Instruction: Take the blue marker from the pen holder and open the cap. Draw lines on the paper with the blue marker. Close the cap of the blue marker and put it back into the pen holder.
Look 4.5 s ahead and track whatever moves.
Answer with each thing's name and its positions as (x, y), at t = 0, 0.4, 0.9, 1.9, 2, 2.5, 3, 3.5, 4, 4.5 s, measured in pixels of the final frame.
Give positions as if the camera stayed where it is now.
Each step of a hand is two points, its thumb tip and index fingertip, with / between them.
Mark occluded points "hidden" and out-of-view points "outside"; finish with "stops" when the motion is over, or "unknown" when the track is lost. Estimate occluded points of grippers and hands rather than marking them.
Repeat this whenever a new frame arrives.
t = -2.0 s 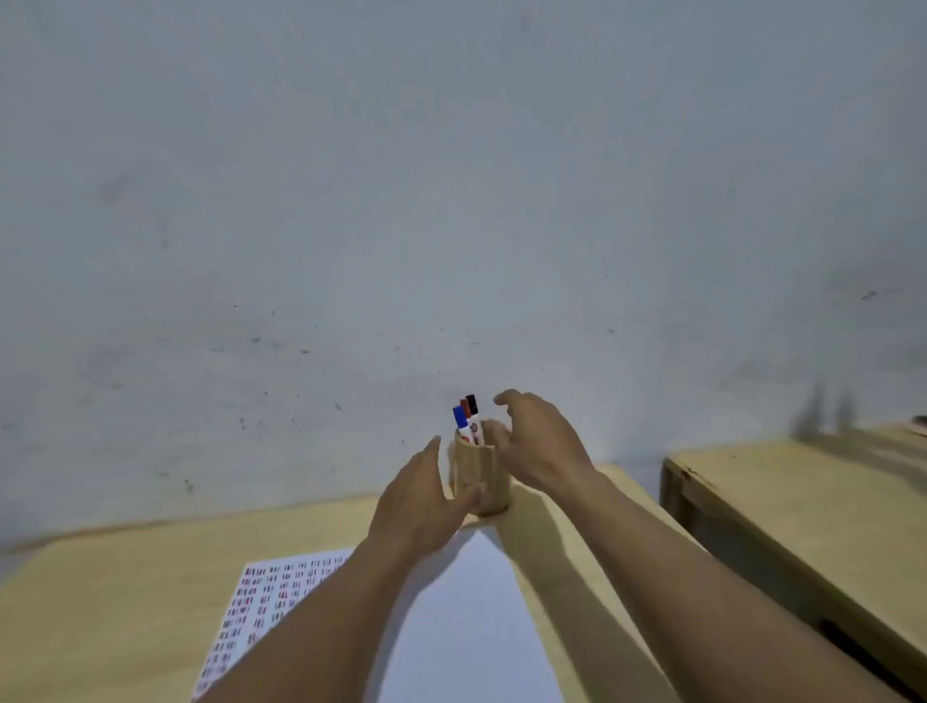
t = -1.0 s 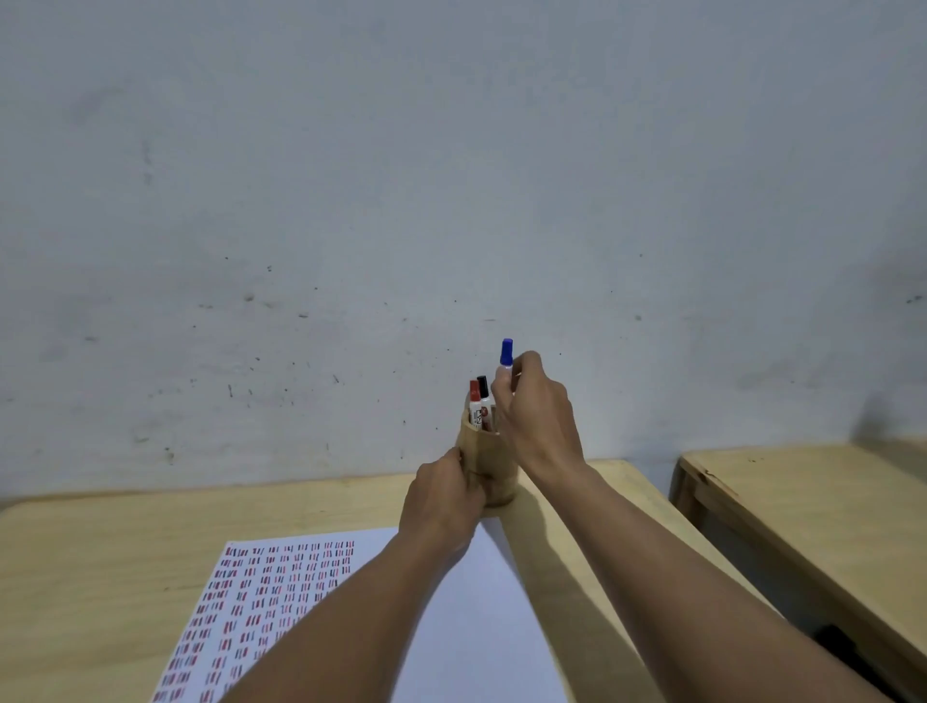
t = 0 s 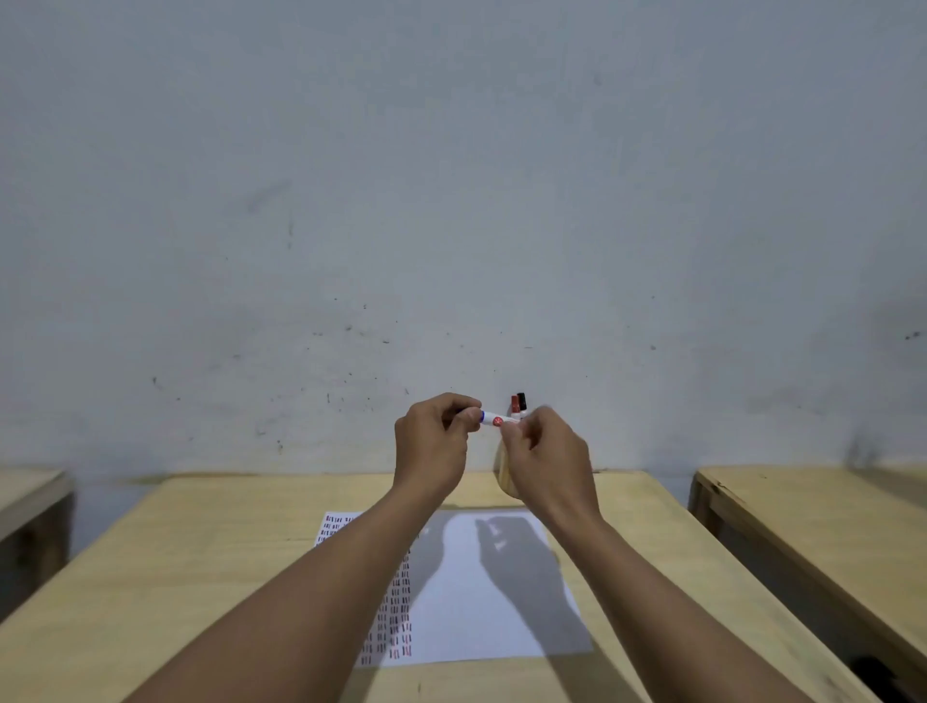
blue marker: (500, 420) (508, 453) (469, 469) (454, 498) (453, 498) (453, 498) (456, 486) (441, 489) (467, 462) (480, 455)
blue marker cap: (475, 416) (449, 443) (393, 474) (290, 531) (290, 531) (290, 531) (290, 531) (345, 505) (390, 476) (427, 456)
left hand: (473, 410)/(483, 411) (443, 433)/(453, 445) (323, 499)/(334, 487) (284, 558)/(292, 525) (284, 560)/(291, 526) (286, 560)/(291, 528) (300, 521)/(296, 477) (340, 495)/(347, 492) (385, 470)/(393, 470) (418, 449)/(427, 448)
right hand: (510, 421)/(515, 439) (463, 432)/(461, 445) (425, 473)/(423, 474) (425, 515)/(432, 536) (423, 517)/(432, 539) (424, 519)/(435, 540) (415, 494)/(428, 507) (415, 487)/(410, 499) (437, 456)/(431, 467) (452, 439)/(464, 445)

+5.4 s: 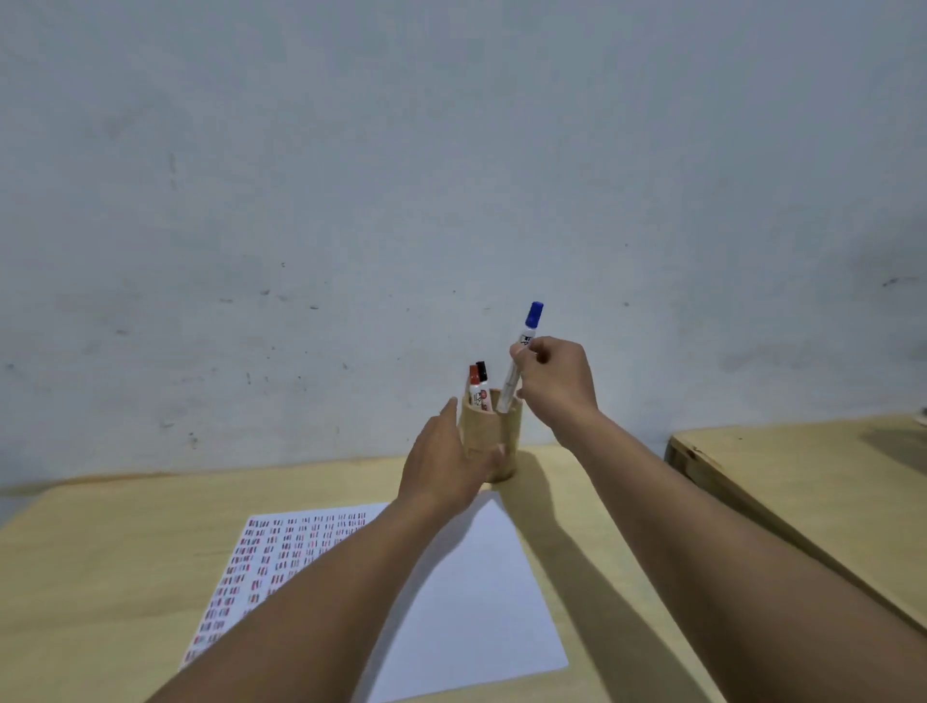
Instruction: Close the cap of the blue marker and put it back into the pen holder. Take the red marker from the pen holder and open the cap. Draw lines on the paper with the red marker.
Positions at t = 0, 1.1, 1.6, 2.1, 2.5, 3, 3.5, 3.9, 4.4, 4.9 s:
blue marker: (519, 359) hidden hidden hidden hidden (495, 393) stops
blue marker cap: (535, 315) hidden hidden hidden hidden (493, 372) stops
red marker: (475, 394) (478, 386) (482, 350) (450, 356) (432, 359) (421, 406) (398, 436) (406, 444) (407, 483) (407, 484)
red marker cap: (474, 374) (476, 373) (481, 326) (423, 344) (396, 360) (327, 423) (265, 481) (219, 523) stops
left hand: (500, 446)/(462, 412) (466, 455)/(478, 435) (478, 458)/(474, 433) (421, 394)/(408, 348) (396, 358)/(405, 349) (328, 406)/(333, 417) (207, 515)/(216, 513) (190, 526)/(193, 483) (203, 560)/(211, 525) (207, 562)/(211, 528)
right hand: (516, 340)/(507, 356) (483, 380)/(489, 388) (482, 346)/(487, 355) (463, 361)/(452, 353) (447, 352)/(451, 361) (373, 398)/(365, 412) (348, 445)/(344, 462) (363, 462)/(360, 478) (370, 506)/(383, 528) (373, 510)/(391, 536)

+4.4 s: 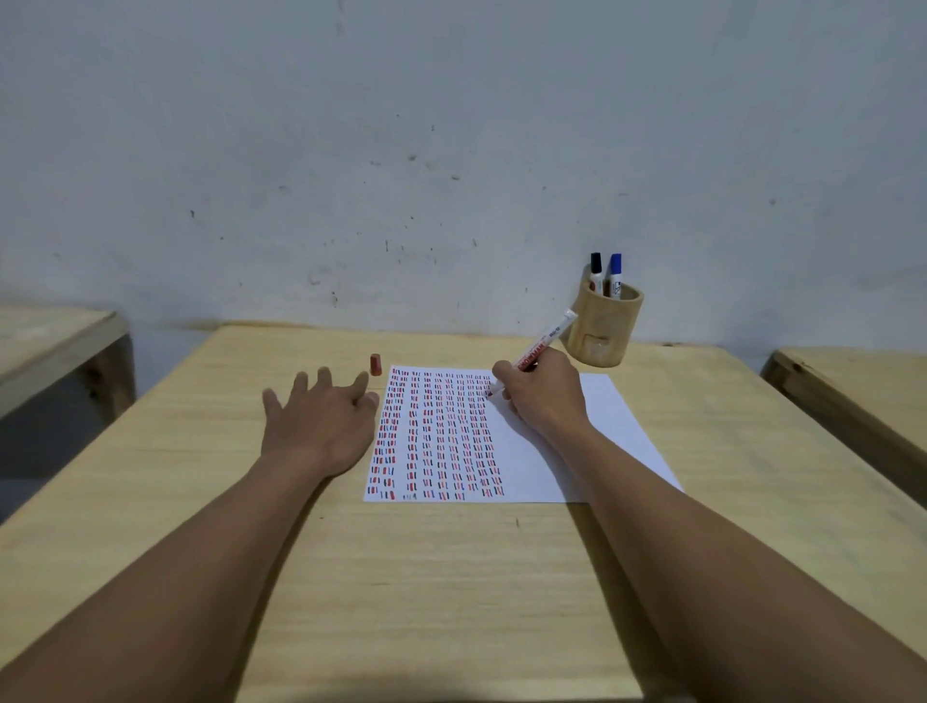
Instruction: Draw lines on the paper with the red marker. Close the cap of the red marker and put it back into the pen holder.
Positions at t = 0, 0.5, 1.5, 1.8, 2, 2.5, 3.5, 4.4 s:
red marker: (535, 352) (533, 353) (544, 337) (537, 333) (544, 320) (559, 318) (622, 255) (642, 271)
red marker cap: (375, 364) (375, 364) (413, 342) (426, 335) (461, 318) (496, 312) (615, 224) (647, 262)
left hand: (368, 390)/(363, 368) (372, 392)/(364, 370) (370, 368)/(378, 361) (424, 324)/(427, 327) (452, 311)/(460, 310) (485, 303)/(492, 307) (564, 252)/(574, 273) (606, 334)/(601, 307)
right hand: (503, 366)/(510, 388) (505, 371)/(516, 395) (510, 337)/(507, 342) (502, 327)/(499, 337) (510, 315)/(504, 324) (521, 307)/(516, 316) (619, 253)/(608, 273) (636, 274)/(642, 260)

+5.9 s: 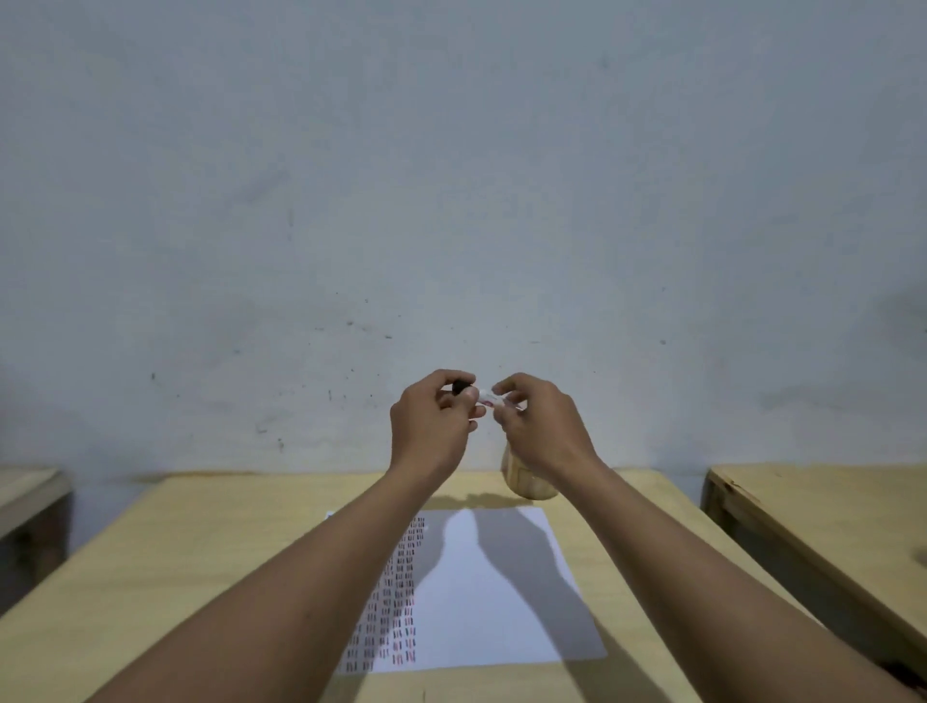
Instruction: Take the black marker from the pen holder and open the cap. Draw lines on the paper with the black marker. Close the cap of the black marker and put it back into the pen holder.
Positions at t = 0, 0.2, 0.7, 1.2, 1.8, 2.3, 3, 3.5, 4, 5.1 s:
black marker: (490, 399) (496, 394) (463, 432) (451, 451) (466, 483) (467, 493) (471, 491) (467, 479) (455, 472) (475, 442)
black marker cap: (461, 387) (437, 384) (370, 445) (313, 496) (310, 515) (310, 515) (310, 515) (336, 500) (366, 483) (446, 433)
left hand: (466, 391)/(474, 382) (450, 386)/(455, 383) (387, 419)/(389, 427) (308, 505)/(314, 488) (289, 542)/(297, 513) (291, 550)/(299, 518) (294, 550)/(297, 520) (299, 516)/(317, 497) (359, 481)/(365, 478) (434, 420)/(444, 421)
right hand: (498, 401)/(493, 393) (476, 387)/(476, 417) (422, 422)/(420, 431) (412, 447)/(412, 456) (432, 498)/(437, 514) (437, 512)/(452, 533) (439, 505)/(450, 528) (430, 481)/(432, 495) (424, 472)/(419, 484) (484, 446)/(477, 437)

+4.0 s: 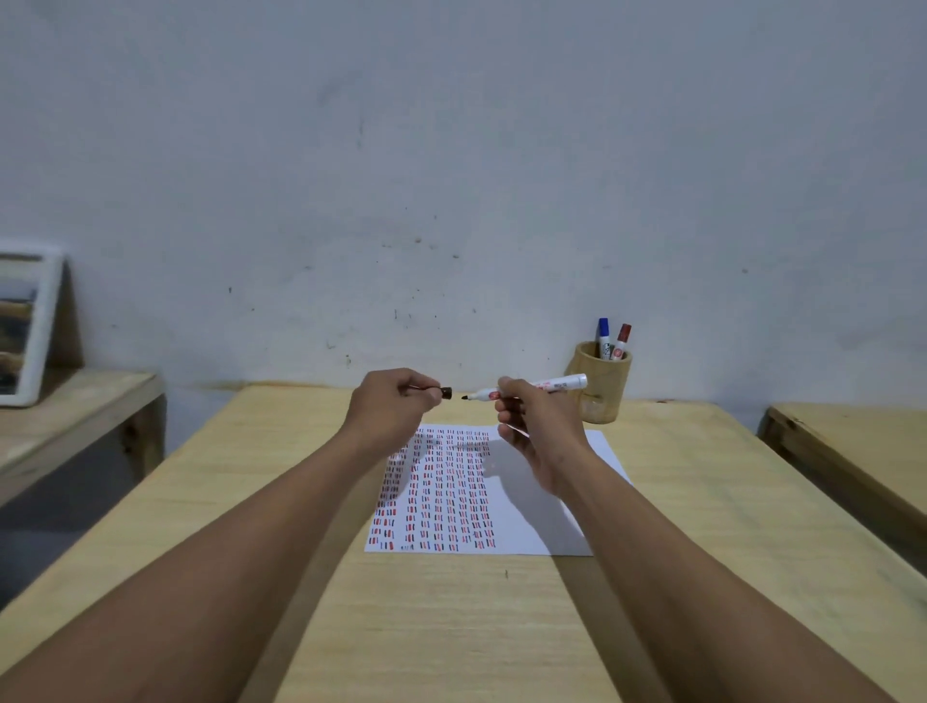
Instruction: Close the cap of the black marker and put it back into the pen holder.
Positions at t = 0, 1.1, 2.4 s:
black marker: (529, 387) (552, 358) (599, 345)
black marker cap: (443, 393) (524, 348) (601, 327)
left hand: (437, 390)/(441, 388) (515, 333)/(522, 335) (590, 386)/(599, 366)
right hand: (499, 385)/(494, 395) (559, 363)/(551, 354) (609, 347)/(602, 359)

